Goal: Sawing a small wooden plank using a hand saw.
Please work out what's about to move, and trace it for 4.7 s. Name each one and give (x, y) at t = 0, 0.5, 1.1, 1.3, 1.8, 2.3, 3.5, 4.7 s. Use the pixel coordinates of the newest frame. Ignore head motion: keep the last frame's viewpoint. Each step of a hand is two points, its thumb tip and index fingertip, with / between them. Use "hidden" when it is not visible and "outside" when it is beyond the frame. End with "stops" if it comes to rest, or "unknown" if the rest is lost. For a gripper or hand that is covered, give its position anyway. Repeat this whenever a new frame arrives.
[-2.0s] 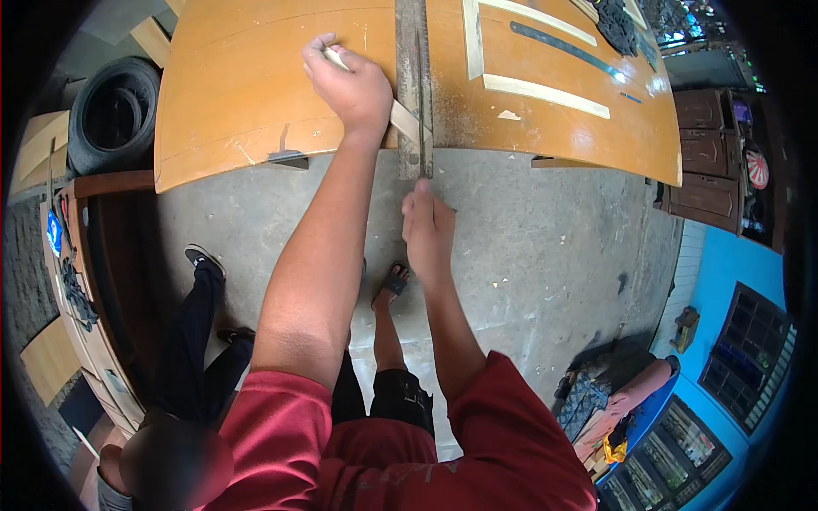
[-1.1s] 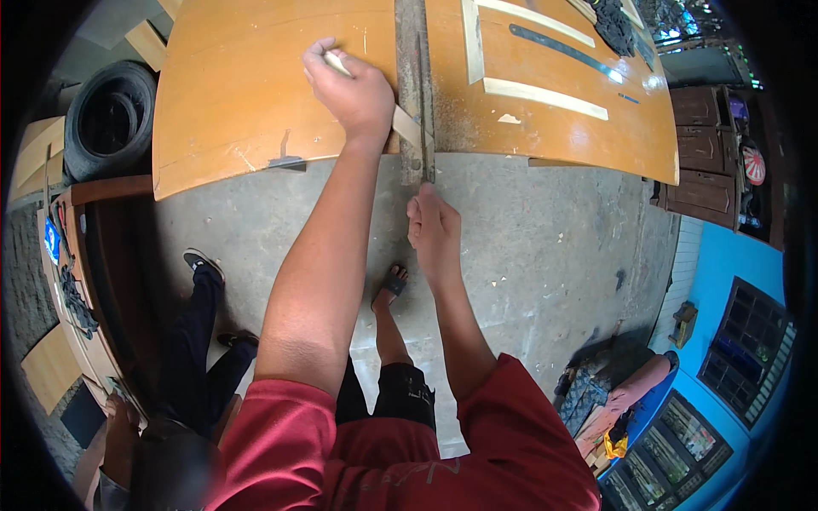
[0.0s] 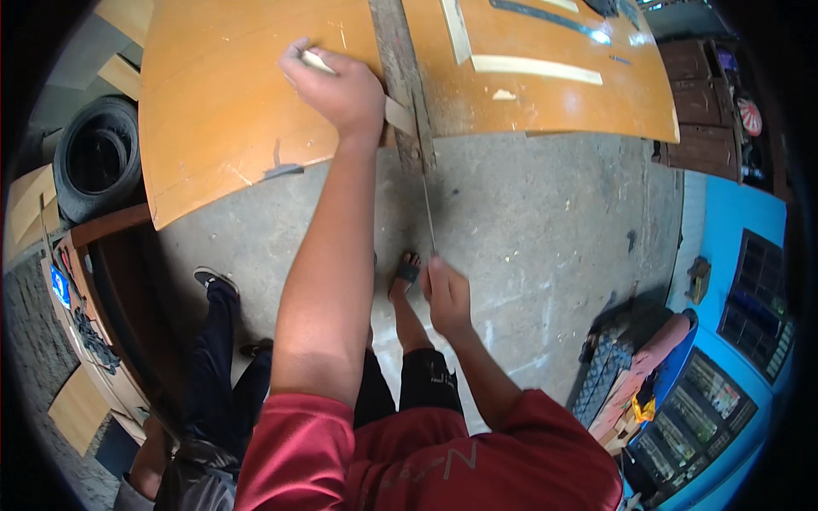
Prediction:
small pale wooden plank: (358, 92) (358, 99) (349, 112) (351, 112) (356, 113) (364, 108) (374, 110) (372, 109)
narrow hand saw with dark handle: (428, 217) (412, 166) (396, 169) (398, 168) (402, 188) (409, 175) (428, 208) (422, 144)
left hand: (324, 51)/(309, 42) (320, 53)/(306, 45) (316, 67)/(310, 60) (318, 68)/(311, 63) (317, 71)/(313, 66) (324, 66)/(316, 59) (339, 69)/(329, 62) (339, 68)/(329, 61)
right hand: (435, 250)/(424, 279) (423, 214)/(412, 237) (408, 207)/(405, 221) (406, 210)/(405, 223) (409, 227)/(405, 237) (416, 220)/(412, 227) (433, 237)/(429, 261) (431, 185)/(424, 222)

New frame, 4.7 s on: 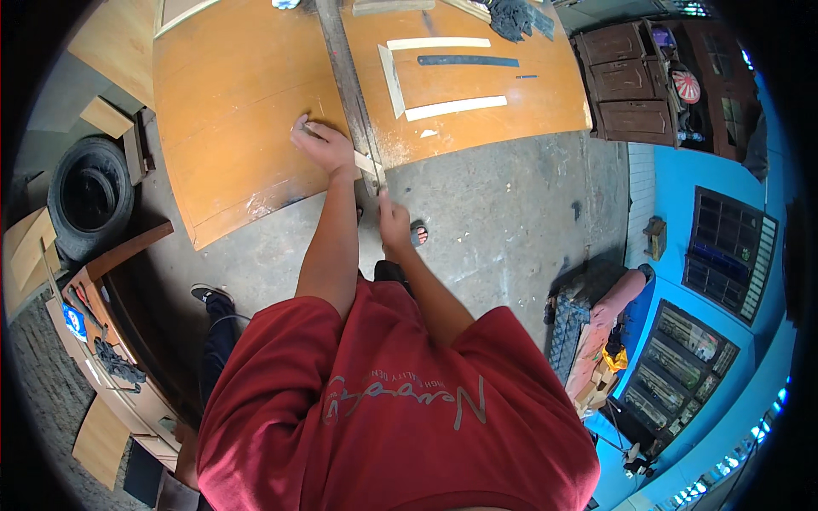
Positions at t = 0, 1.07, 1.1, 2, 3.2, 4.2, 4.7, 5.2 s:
narrow hand saw with dark handle: (376, 166) (386, 210) (387, 211) (386, 200) (382, 188) (382, 179) stops
right hand: (385, 195)/(384, 221) (391, 236)/(394, 257) (392, 235)/(395, 256) (393, 223)/(394, 245) (391, 213)/(390, 238) (392, 208)/(385, 235) (393, 208)/(387, 234) (389, 203)/(384, 219)

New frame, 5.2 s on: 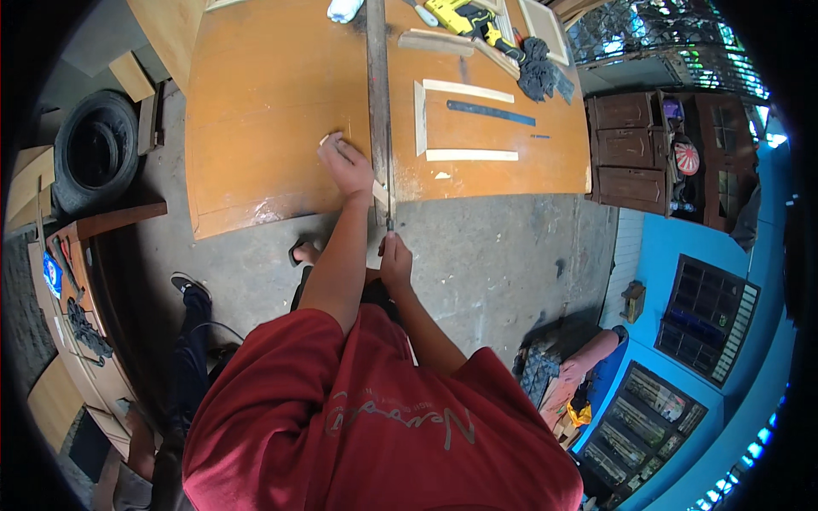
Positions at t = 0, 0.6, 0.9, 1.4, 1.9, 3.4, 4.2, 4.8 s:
narrow hand saw with dark handle: (389, 204) (389, 235) (387, 201) (389, 209) (390, 216) (387, 247) (384, 198) (384, 231)
right hand: (390, 235)/(382, 249) (391, 261)/(384, 275) (389, 240)/(384, 252) (390, 242)/(386, 254) (390, 246)/(386, 259) (387, 275)/(382, 285) (385, 232)/(380, 245) (387, 261)/(382, 271)

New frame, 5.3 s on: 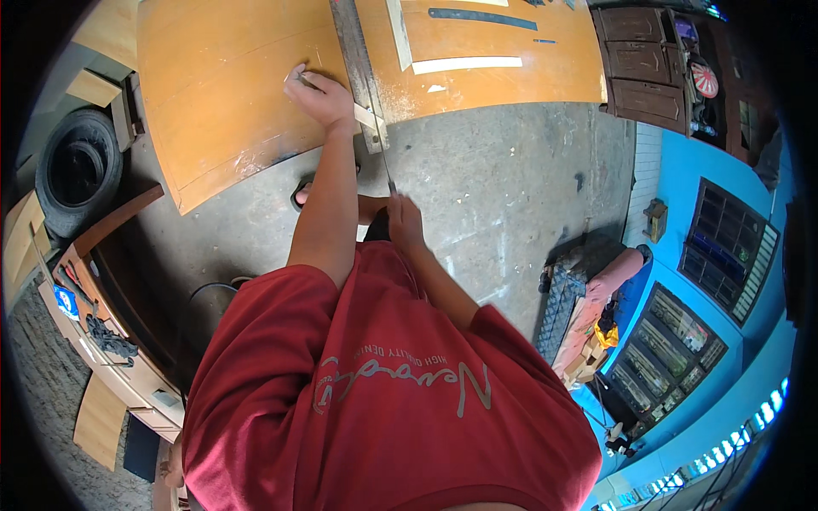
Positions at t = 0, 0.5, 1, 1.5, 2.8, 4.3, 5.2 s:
narrow hand saw with dark handle: (386, 164) (392, 178) (393, 189) (393, 183) (387, 175) (389, 173) (383, 112)
right hand: (394, 188)/(388, 198) (399, 204)/(394, 215) (396, 210)/(392, 222) (398, 210)/(393, 223) (394, 203)/(389, 212) (397, 200)/(393, 211) (392, 154)/(385, 169)

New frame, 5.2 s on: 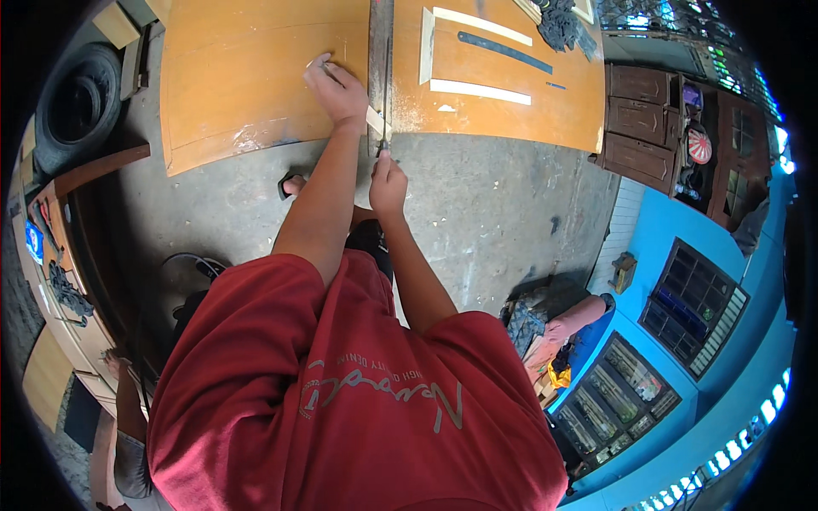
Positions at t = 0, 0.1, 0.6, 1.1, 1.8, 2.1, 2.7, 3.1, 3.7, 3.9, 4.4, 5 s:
narrow hand saw with dark handle: (385, 121) (382, 158) (381, 152) (380, 146) (378, 200) (382, 131) (380, 166) (386, 125) (386, 163) (382, 172) (383, 176) (391, 122)
right hand: (385, 163)/(374, 177) (383, 187)/(374, 199) (380, 186)/(371, 198) (380, 185)/(372, 203) (379, 227)/(371, 239) (382, 163)/(374, 184) (381, 195)/(373, 209) (387, 164)/(378, 188) (385, 190)/(379, 207) (384, 200)/(377, 218) (384, 205)/(376, 220) (386, 160)/(376, 186)

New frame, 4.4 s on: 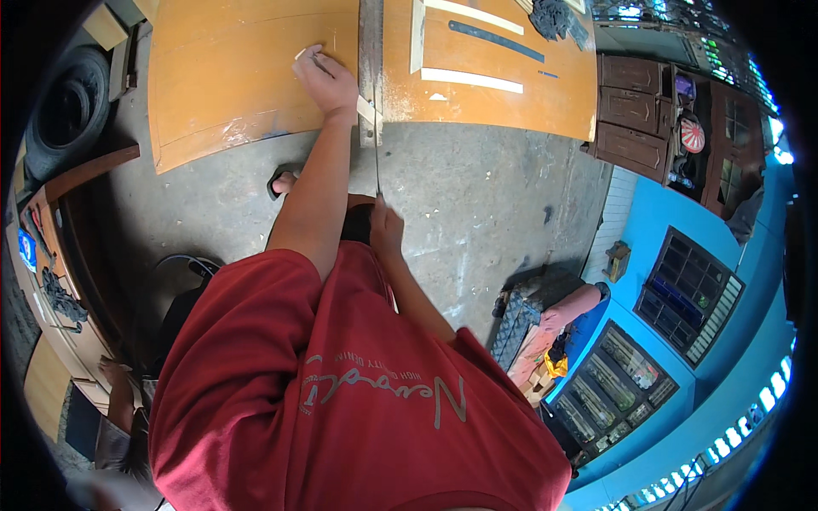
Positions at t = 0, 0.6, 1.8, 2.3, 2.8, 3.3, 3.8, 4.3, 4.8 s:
small pale wooden plank: (340, 88) (344, 86) (351, 30) (406, 75) (494, 173) (522, 168) (514, 166) (499, 189) (484, 216)
narrow hand saw with dark handle: (377, 166) (385, 111) (472, 92) (524, 96) (570, 139) (569, 125) (493, 198) (472, 224) (472, 288)
left hand: (323, 54)/(318, 46) (328, 52)/(323, 44) outside outside (517, 185)/(525, 152) (533, 182)/(508, 168) (524, 179)/(514, 168) (508, 201)/(491, 199) (491, 228)/(480, 221)
right hand: (379, 195)/(371, 211) (380, 150)/(370, 177) (427, 140)/(424, 124) (471, 145)/(457, 128) (550, 173)/(537, 162) (557, 165)/(553, 158) (531, 199)/(544, 170) (523, 210)/(542, 181) (508, 272)/(533, 229)

